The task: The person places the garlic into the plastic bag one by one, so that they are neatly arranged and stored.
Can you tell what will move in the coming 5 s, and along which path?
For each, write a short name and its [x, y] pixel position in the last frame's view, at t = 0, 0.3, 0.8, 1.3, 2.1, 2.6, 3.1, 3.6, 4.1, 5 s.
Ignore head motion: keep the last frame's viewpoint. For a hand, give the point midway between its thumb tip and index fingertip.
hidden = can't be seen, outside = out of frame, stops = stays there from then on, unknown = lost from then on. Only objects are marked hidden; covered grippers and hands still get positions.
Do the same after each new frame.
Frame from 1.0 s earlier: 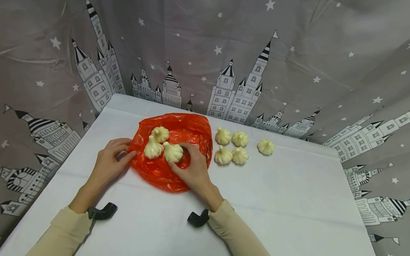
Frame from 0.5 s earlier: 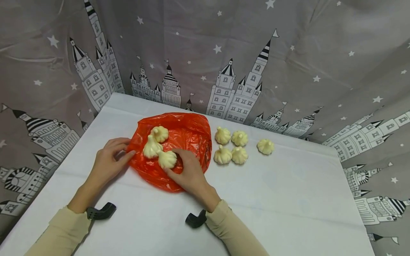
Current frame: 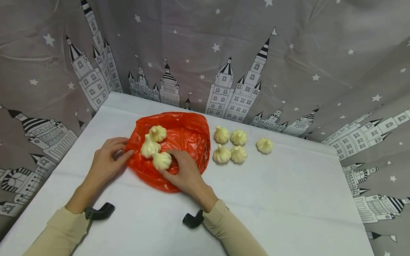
right hand: [156, 161] [155, 162] [154, 162] [158, 158] [176, 154] [192, 152] [214, 149] [233, 147] [235, 151] [231, 153]

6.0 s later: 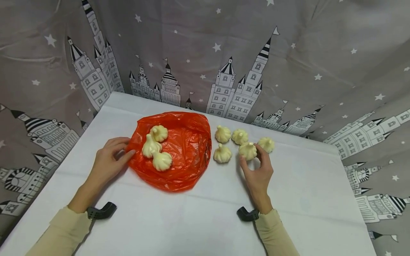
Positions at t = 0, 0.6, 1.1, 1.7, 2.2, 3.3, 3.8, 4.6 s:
white garlic bulb: [248, 151] [243, 148] [230, 143] [197, 138] [182, 136] [171, 145] stops
right hand: [241, 150] [235, 147] [222, 142] [189, 138] [174, 136] [165, 143] [170, 143] [182, 148]

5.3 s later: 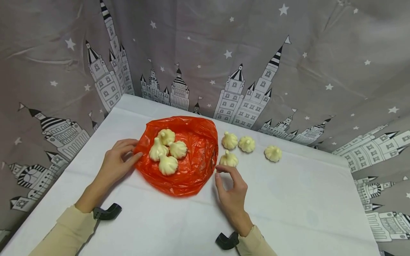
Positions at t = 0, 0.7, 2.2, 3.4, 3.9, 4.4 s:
white garlic bulb: [229, 160] [229, 160] [229, 160] [191, 163] [189, 165] [188, 165]
right hand: [209, 169] [230, 159] [222, 159] [184, 163] [180, 166] [181, 166]

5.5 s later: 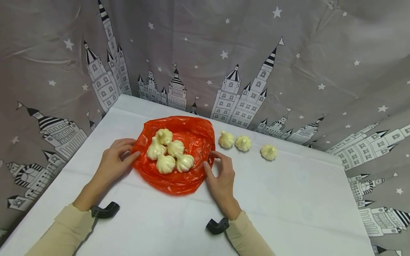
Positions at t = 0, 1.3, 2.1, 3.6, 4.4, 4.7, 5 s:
white garlic bulb: [269, 152] [269, 152] [269, 152] [265, 156] [263, 157] [261, 157] [260, 157]
right hand: [202, 157] [254, 161] [270, 163] [256, 154] [255, 156] [252, 156] [251, 156]

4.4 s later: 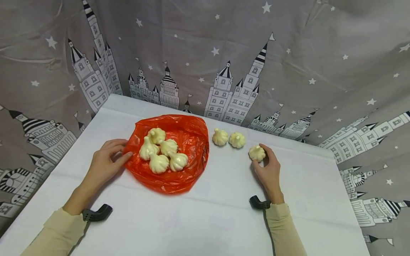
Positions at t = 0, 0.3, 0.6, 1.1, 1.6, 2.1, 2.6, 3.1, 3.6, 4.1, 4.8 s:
white garlic bulb: [257, 154] [254, 153] [253, 153] [256, 151] [241, 146] [225, 141] [208, 136] [200, 132] [189, 130] [178, 129] [174, 132]
right hand: [249, 152] [246, 152] [245, 153] [247, 149] [233, 145] [217, 141] [200, 136] [192, 132] [183, 131] [173, 130] [169, 132]

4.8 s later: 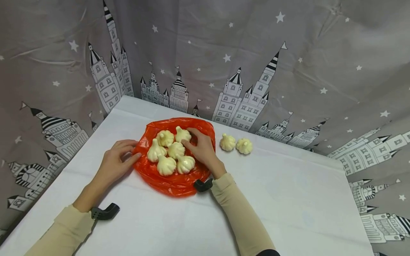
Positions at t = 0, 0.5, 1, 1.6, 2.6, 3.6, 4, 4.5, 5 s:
white garlic bulb: [244, 146] [244, 146] [244, 146] [244, 146] [244, 146] [246, 150] [252, 148] [254, 147] [223, 147]
right hand: [177, 135] [189, 138] [201, 142] [217, 149] [240, 146] [236, 147] [243, 146] [242, 145] [214, 144]

